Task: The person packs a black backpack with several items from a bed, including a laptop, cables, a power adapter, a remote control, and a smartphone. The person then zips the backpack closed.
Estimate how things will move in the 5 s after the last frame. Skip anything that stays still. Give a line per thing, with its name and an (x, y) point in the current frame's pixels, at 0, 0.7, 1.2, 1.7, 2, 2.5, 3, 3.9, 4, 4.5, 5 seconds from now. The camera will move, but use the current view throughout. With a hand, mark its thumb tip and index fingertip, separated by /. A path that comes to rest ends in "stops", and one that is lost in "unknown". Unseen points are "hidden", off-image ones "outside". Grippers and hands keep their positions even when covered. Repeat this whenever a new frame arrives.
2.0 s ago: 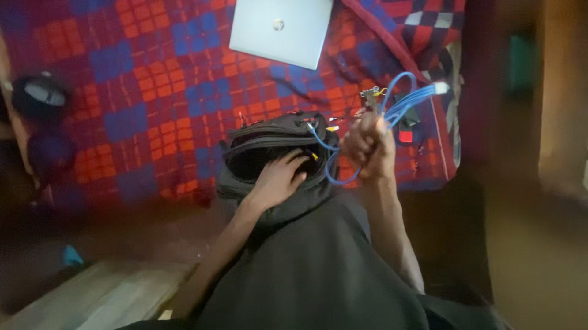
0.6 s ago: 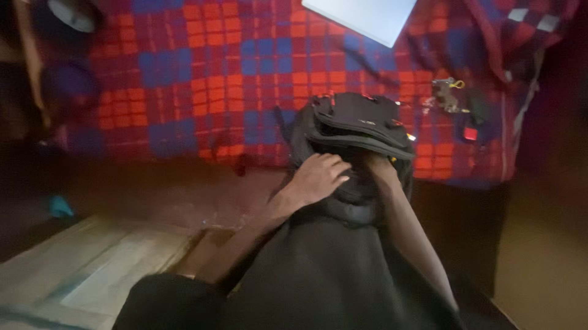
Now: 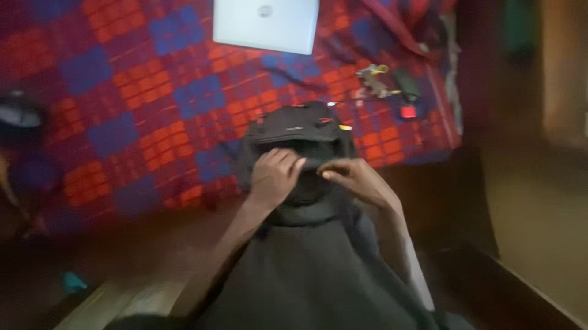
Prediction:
black backpack: (298, 160) (308, 151) (306, 156) (304, 161) (294, 178) (294, 178) (294, 178) (294, 178) (294, 178) (294, 178) (302, 165)
black cable with white plug: (372, 99) (372, 99) (370, 96) (402, 120) (373, 141) (334, 136) (334, 140) (371, 155) (324, 176) (252, 225) hidden
left hand: (304, 161)/(296, 159) (307, 171)/(299, 168) (285, 157)/(283, 150) (308, 140)/(307, 131) (361, 130)/(360, 107) (288, 138)/(287, 130) (291, 133)/(289, 123) (247, 150)/(254, 161) (205, 161)/(220, 172) (168, 125)/(184, 143) (281, 146)/(273, 147)
right hand: (324, 175)/(321, 169) (390, 89)/(392, 92) (391, 95)/(395, 95) (401, 118)/(400, 113) (371, 131)/(369, 122) (391, 125)/(388, 118) (376, 125)/(372, 122) outside/(585, 35) (549, 40)/(520, 45) (301, 141)/(293, 163) (288, 141)/(288, 137)

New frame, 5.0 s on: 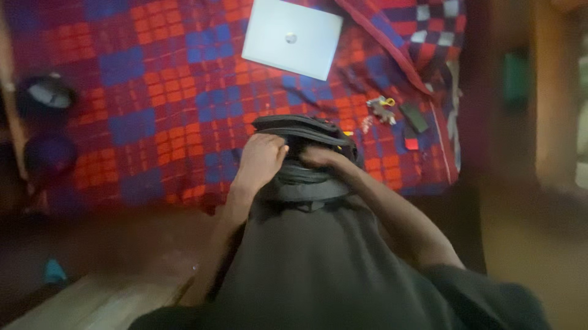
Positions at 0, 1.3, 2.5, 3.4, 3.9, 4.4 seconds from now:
black backpack: (306, 161) (309, 146) (299, 164) (308, 162) (309, 158) (307, 156)
bunch of keys with yellow clip: (381, 110) (370, 98) hidden hidden hidden hidden
dark keypad phone: (413, 117) (413, 117) (413, 117) (413, 117) (410, 107) (409, 105)
left hand: (289, 144)/(282, 145) (294, 149)/(290, 148) (293, 158)/(270, 113) (299, 153)/(284, 131) (300, 155)/(289, 142) (301, 155)/(292, 140)
right hand: (293, 149)/(294, 146) (366, 103)/(367, 100) (284, 140)/(283, 137) (385, 137)/(384, 133) (416, 117)/(430, 107) (419, 116)/(424, 108)

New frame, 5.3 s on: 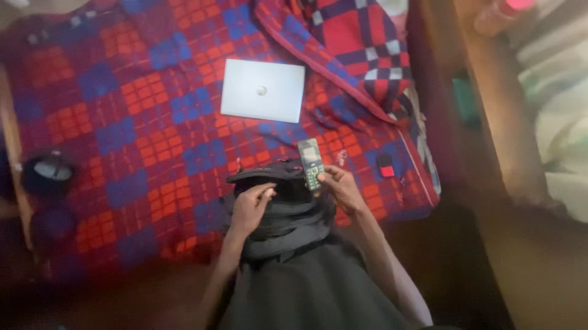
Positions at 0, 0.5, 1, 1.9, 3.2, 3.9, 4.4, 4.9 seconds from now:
black backpack: (280, 209) (282, 205) (282, 205) (279, 205) (266, 216) (275, 210) (284, 195) (283, 186)
dark keypad phone: (311, 164) (259, 171) hidden hidden hidden hidden hidden hidden
small black and red device: (386, 166) (386, 166) (386, 166) (351, 158) hidden hidden hidden hidden
left hand: (271, 190)/(273, 184) (258, 173)/(260, 162) (279, 174)/(283, 167) (265, 204)/(259, 196) (262, 207)/(244, 178) (267, 215)/(247, 179) (271, 221)/(261, 192) (273, 214)/(263, 185)
right hand: (320, 176)/(314, 171) (276, 192)/(274, 175) (355, 168)/(354, 163) (346, 167)/(355, 152) (281, 177)/(275, 163) (301, 155)/(299, 148) (299, 88)/(304, 80) (294, 95)/(295, 99)

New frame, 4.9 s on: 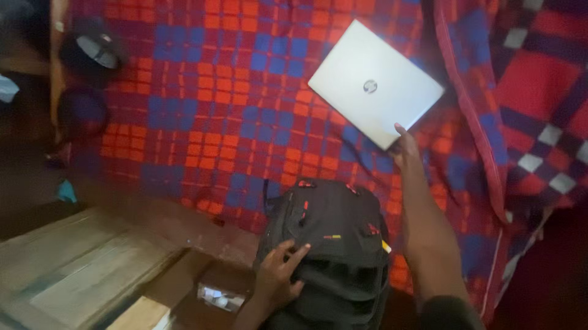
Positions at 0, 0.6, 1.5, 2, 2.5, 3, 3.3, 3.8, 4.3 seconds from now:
black backpack: (326, 252) (310, 272) (317, 274) (303, 271) (313, 270) (319, 262) (321, 271) (321, 265) (328, 260)
silver HP laptop: (373, 85) (350, 112) outside outside outside outside (311, 292) (305, 275) (319, 280)
left hand: (299, 278)/(307, 245) (294, 285)/(300, 255) (304, 303)/(308, 268) (302, 329)/(302, 253) outside/(278, 250) (281, 318)/(280, 250) (282, 323)/(282, 256) (281, 320)/(284, 277) (282, 302)/(275, 263)
right hand: (394, 123)/(391, 124) (358, 133)/(366, 124) outside outside outside outside (329, 311)/(327, 299) (317, 277)/(321, 262) (352, 301)/(363, 289)

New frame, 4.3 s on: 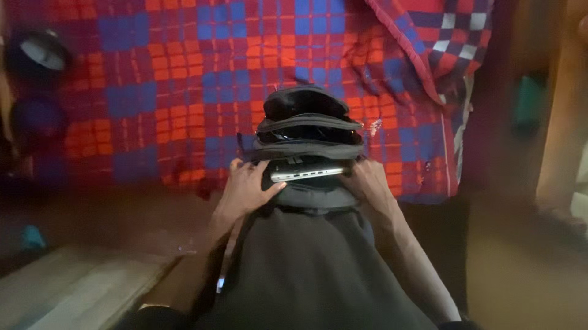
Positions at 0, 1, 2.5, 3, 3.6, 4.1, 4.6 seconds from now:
black backpack: (310, 150) (303, 150) (307, 155) (306, 156) (308, 160) (303, 157) (304, 162)
left hand: (281, 187)/(266, 163) (264, 172)/(260, 171) (254, 123)/(253, 126) (253, 134)/(253, 137) (259, 141)/(260, 144) (269, 144)/(266, 149) (267, 152)/(268, 143)
right hand: (338, 173)/(344, 162) (338, 173)/(341, 169) (354, 130)/(360, 128) (353, 139)/(353, 136) (315, 138)/(317, 132) (306, 155)/(308, 145) (272, 150)/(275, 143)

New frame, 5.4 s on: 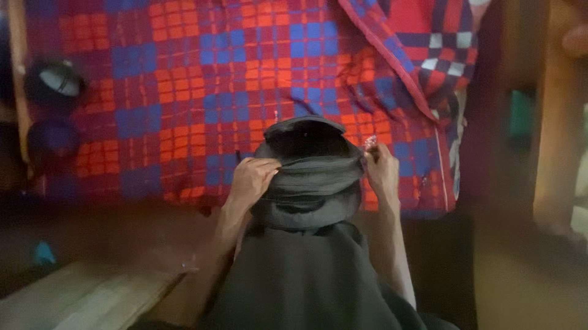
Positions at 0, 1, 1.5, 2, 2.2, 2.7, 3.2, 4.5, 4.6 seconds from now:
black backpack: (308, 174) (305, 176) (300, 172) (302, 170) (300, 169) (294, 170) (296, 171) (299, 166) (297, 167)
left hand: (277, 170)/(278, 164) (276, 181)/(274, 173) (253, 121)/(254, 121) (264, 138)/(271, 131) (263, 137)/(267, 133) (268, 141)/(266, 145) (272, 146)/(273, 137) (242, 151)/(242, 148) (240, 156)/(243, 153)
right hand: (367, 152)/(370, 148) (326, 138)/(323, 111) (324, 167)/(316, 156) (326, 171)/(315, 160) (322, 168)/(313, 161) (310, 163)/(311, 145) (276, 143)/(275, 135) (344, 120)/(348, 119) (346, 121)/(352, 126)

